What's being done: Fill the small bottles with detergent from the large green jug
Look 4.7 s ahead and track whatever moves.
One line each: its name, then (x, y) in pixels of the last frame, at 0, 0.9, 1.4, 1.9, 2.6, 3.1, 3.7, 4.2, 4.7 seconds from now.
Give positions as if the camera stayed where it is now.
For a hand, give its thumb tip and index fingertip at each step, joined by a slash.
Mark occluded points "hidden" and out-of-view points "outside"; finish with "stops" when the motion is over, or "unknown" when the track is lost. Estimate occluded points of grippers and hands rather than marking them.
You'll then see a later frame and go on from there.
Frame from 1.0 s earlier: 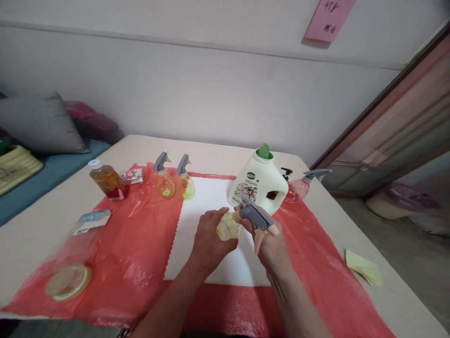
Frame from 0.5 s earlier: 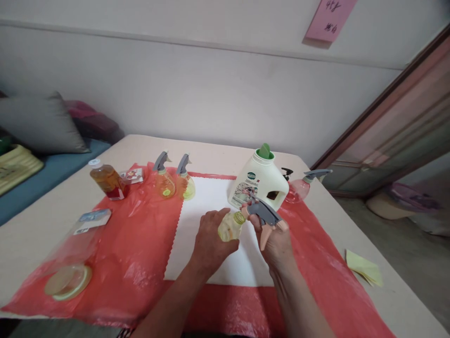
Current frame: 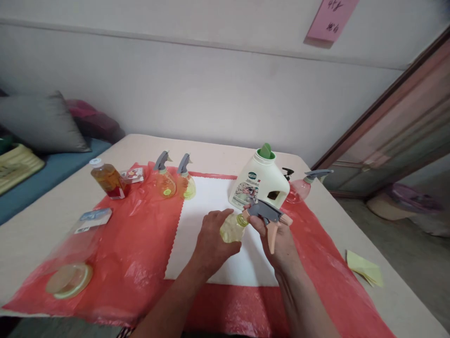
clear yellow bottle: (233, 228) (230, 228) (235, 233) (258, 238) (259, 237) (260, 246) (260, 242) (258, 238) (257, 232)
gray spray head with pink trigger: (266, 213) (254, 218) (254, 214) (274, 209) (307, 201) (322, 205) (331, 209) (325, 208) (322, 205)
left hand: (234, 243)/(233, 212) (231, 241)/(231, 213) (243, 247)/(226, 210) (240, 227)/(247, 233) (250, 237)/(243, 230) (234, 228)/(262, 260) (233, 224)/(255, 248) (244, 233)/(245, 234) (257, 250)/(230, 220)
right hand: (247, 216)/(248, 207) (237, 220)/(236, 212) (238, 216)/(232, 215) unknown

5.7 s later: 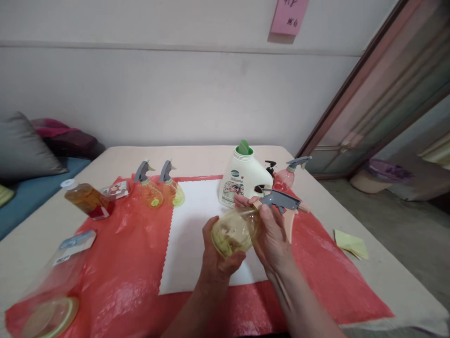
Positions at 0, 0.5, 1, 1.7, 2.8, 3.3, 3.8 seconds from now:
clear yellow bottle: (234, 232) (235, 235) (231, 227) hidden (274, 198) stops
gray spray head with pink trigger: (282, 201) (260, 194) (256, 191) hidden (284, 181) stops
ribbed clear yellow bottle: (174, 193) (174, 193) (174, 193) (174, 193) (196, 209) (202, 227) (211, 250)
gray spray head with pale yellow trigger: (166, 170) (166, 170) (166, 170) (166, 170) (200, 179) (272, 255) (440, 198)
left hand: (243, 249)/(218, 219) (220, 224)/(240, 233) (231, 227)/(219, 216) (228, 227)/(219, 221) (195, 218)/(172, 204) unknown
right hand: (263, 204)/(256, 202) (260, 211)/(247, 201) (239, 225)/(241, 201) unknown

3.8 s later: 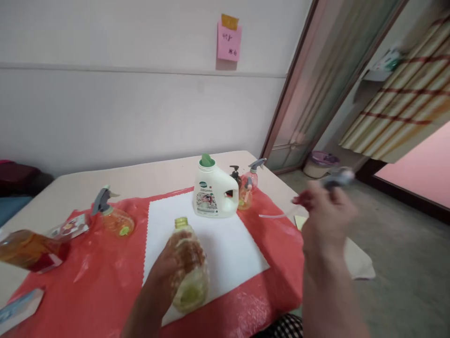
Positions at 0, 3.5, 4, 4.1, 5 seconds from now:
ribbed clear yellow bottle: (188, 269) (198, 246) stops
gray spray head with pale yellow trigger: (333, 183) (244, 238) stops
large pale green detergent jug: (214, 191) hidden (278, 194) (277, 194) (274, 197)
left hand: (183, 250)/(187, 236) (199, 260)/(190, 230) stops

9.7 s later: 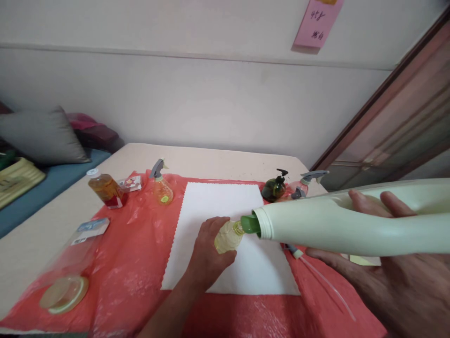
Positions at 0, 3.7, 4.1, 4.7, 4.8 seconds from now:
ribbed clear yellow bottle: hidden (181, 210) (190, 210) (213, 222) (215, 224)
gray spray head with pale yellow trigger: (292, 249) (292, 249) (292, 249) (296, 244) (299, 240)
large pale green detergent jug: (360, 220) hidden (229, 175) stops

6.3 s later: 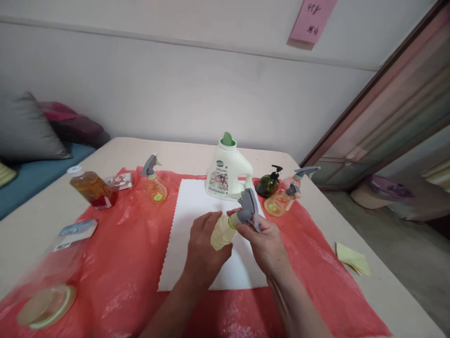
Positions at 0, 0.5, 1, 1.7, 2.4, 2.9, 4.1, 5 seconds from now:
ribbed clear yellow bottle: (223, 232) (222, 236) (223, 232) (248, 242) (259, 235) (280, 230) (309, 204) (273, 208)
gray spray head with pale yellow trigger: (247, 208) (240, 214) (242, 212) (290, 204) (308, 201) (357, 194) (335, 188) (297, 190)
round yellow spray bottle with gray head: (155, 184) (155, 184) (155, 184) (155, 184) (155, 184) (155, 184) (155, 184) (165, 190)
left hand: (223, 241)/(222, 214) (224, 247)/(225, 218) (225, 241)/(221, 212) (235, 231)/(241, 232) (254, 253)/(239, 225) (252, 243)/(230, 222) (234, 229)/(224, 221) (169, 214)/(154, 206)
right hand: (236, 225)/(234, 214) (239, 230)/(235, 218) (231, 219)/(231, 213) (273, 211)/(262, 210) (281, 204)/(268, 205) (283, 202)/(266, 202) (312, 197)/(322, 196) (160, 178)/(163, 177)

